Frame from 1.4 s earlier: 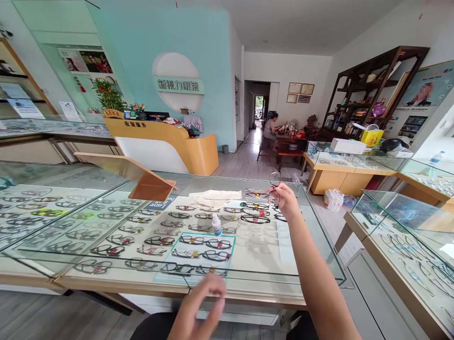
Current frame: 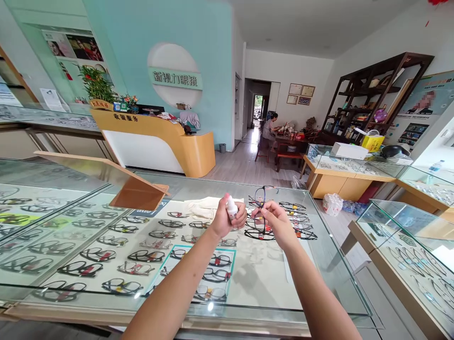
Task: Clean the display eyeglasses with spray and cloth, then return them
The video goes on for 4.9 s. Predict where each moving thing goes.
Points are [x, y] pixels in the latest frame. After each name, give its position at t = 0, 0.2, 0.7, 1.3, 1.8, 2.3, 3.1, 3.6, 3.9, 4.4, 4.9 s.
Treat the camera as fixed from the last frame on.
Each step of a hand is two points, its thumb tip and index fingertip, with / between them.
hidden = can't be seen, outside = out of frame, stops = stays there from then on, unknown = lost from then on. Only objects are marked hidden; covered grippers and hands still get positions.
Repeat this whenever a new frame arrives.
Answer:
dark-framed eyeglasses: [261, 208] [258, 208] [253, 213] [267, 202] [268, 202] [269, 202] [272, 201] [274, 199] [272, 201] [272, 202] [266, 207]
small white spray bottle: [232, 209] [236, 209] [240, 210] [217, 199] [198, 191] [148, 214] stops
cream cleaning cloth: [204, 207] [204, 207] [204, 207] [204, 207] [204, 207] [204, 207] [204, 207] [209, 206] [229, 204] [229, 196] [266, 230]
left hand: [228, 190]/[236, 217] [233, 193]/[239, 218] [242, 199]/[243, 221] [257, 211]/[247, 232] [204, 193]/[198, 189] [155, 214]/[149, 212] [200, 205]/[198, 196] [237, 204]/[236, 207] [229, 191]/[228, 195] [229, 165]/[224, 169] [259, 186]/[247, 190]
right hand: [262, 208]/[263, 212] [258, 211]/[260, 215] [252, 214]/[255, 219] [269, 202]/[270, 206] [270, 202]/[272, 206] [271, 202]/[273, 207] [275, 201]/[276, 205] [277, 199]/[278, 203] [276, 200]/[276, 205] [274, 203]/[275, 207] [270, 206]/[269, 211]

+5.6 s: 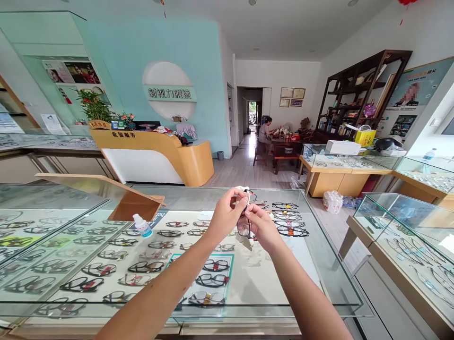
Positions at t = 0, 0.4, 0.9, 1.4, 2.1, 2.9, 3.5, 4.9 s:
cream cleaning cloth: [243, 215] [243, 210] [241, 209] [248, 201] [246, 206] [238, 204] [243, 208] [237, 207]
left hand: [248, 197]/[244, 200] [247, 199]/[235, 202] [246, 197]/[234, 203] [249, 204]/[248, 204] [243, 204]/[249, 201] [236, 200]/[240, 202] [242, 205]/[246, 205] [241, 204]/[243, 202]
right hand: [246, 211]/[248, 215] [245, 212]/[247, 217] [244, 214]/[246, 218] [248, 210]/[248, 214] [243, 212]/[247, 216] [249, 210]/[248, 211] [163, 284]/[148, 268] [252, 207]/[254, 213]

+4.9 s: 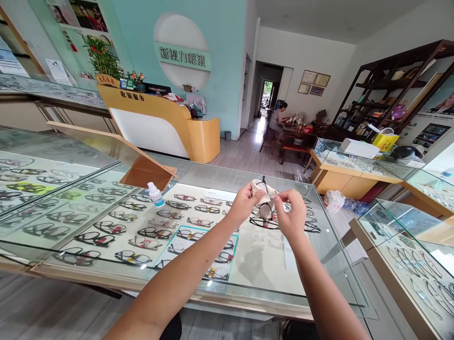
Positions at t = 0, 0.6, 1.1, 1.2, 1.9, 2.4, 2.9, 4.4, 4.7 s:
dark-framed eyeglasses: [267, 199] [262, 206] [264, 207] [267, 203] [288, 167] [284, 172] [279, 170] [275, 167] [267, 172]
cream cleaning cloth: [264, 194] [264, 194] [265, 196] [264, 194] [285, 157] [278, 172] [274, 166] [268, 155] [267, 159]
left hand: [267, 191]/[265, 189] [265, 188]/[262, 194] [265, 190]/[262, 195] [264, 189]/[264, 194] [296, 164]/[285, 156] [287, 165]/[277, 160] [282, 163]/[272, 163] [273, 147]/[268, 156] [268, 145]/[264, 159]
right hand: [278, 197]/[278, 203] [261, 208]/[260, 212] [266, 207]/[262, 212] [269, 204]/[265, 212] [290, 171]/[285, 180] [285, 171]/[280, 182] [279, 171]/[273, 181] [275, 165]/[271, 177] [266, 170]/[263, 182]

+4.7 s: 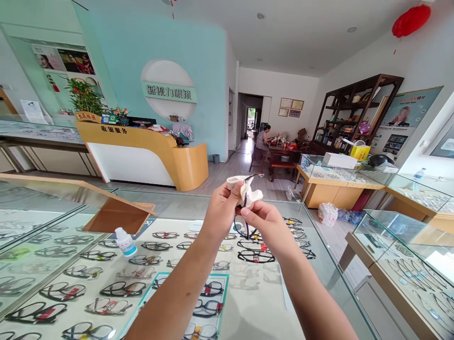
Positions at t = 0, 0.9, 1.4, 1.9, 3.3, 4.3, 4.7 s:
dark-framed eyeglasses: [245, 208] [271, 188] [270, 189] [271, 190] [270, 190] [265, 191] [269, 186]
cream cleaning cloth: [245, 193] [269, 224] [262, 223] [266, 228] [266, 229] [259, 223] [266, 224]
left hand: [242, 180]/[243, 191] [272, 198]/[278, 203] [266, 192]/[270, 196] [268, 194]/[273, 195] [269, 197]/[271, 191] [256, 190]/[264, 194] [267, 195]/[268, 191]
right hand: [242, 207]/[243, 217] [276, 188]/[269, 192] [271, 189]/[264, 192] [273, 191]/[267, 198] [273, 190]/[266, 194] [265, 193]/[266, 198] [269, 190]/[266, 192]

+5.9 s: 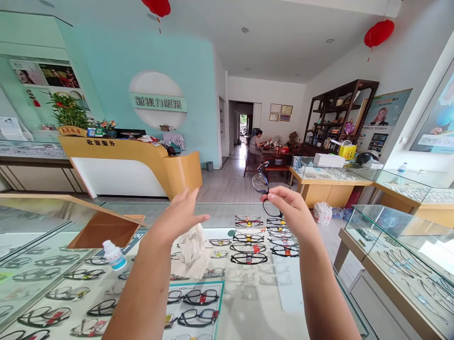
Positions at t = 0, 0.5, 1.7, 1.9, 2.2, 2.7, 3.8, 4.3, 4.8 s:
dark-framed eyeglasses: [267, 193] [260, 209] [267, 172] [277, 148] [298, 90] hidden [325, 81] [261, 169] [244, 223]
left hand: [210, 212]/[202, 193] [247, 217]/[245, 190] [248, 187]/[236, 160] [252, 171]/[236, 128] unknown
right hand: [268, 193]/[264, 201] [263, 208]/[263, 221] [286, 194]/[314, 161] [296, 175]/[333, 133] unknown

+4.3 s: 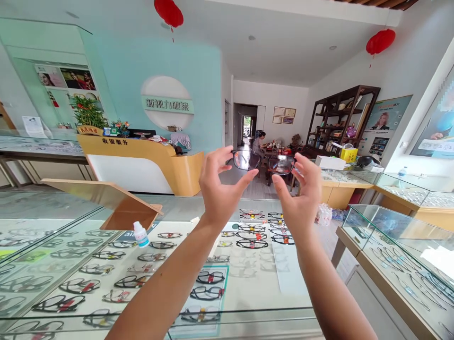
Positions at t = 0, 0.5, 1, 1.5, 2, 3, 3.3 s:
dark-framed eyeglasses: [264, 161] [248, 210] [249, 212] [251, 218] [253, 216] [283, 232] [294, 245]
left hand: [257, 173]/[232, 148] [242, 216]/[230, 205] [243, 220]/[233, 207] [247, 227]/[242, 211] [249, 222]/[246, 227] [277, 234]/[275, 235] [288, 244]/[287, 246]
right hand: [277, 178]/[295, 156] [267, 207]/[263, 206] [267, 212]/[264, 210] [255, 221]/[253, 224] [255, 218]/[255, 221] [327, 207]/[324, 212] [328, 209]/[322, 219]

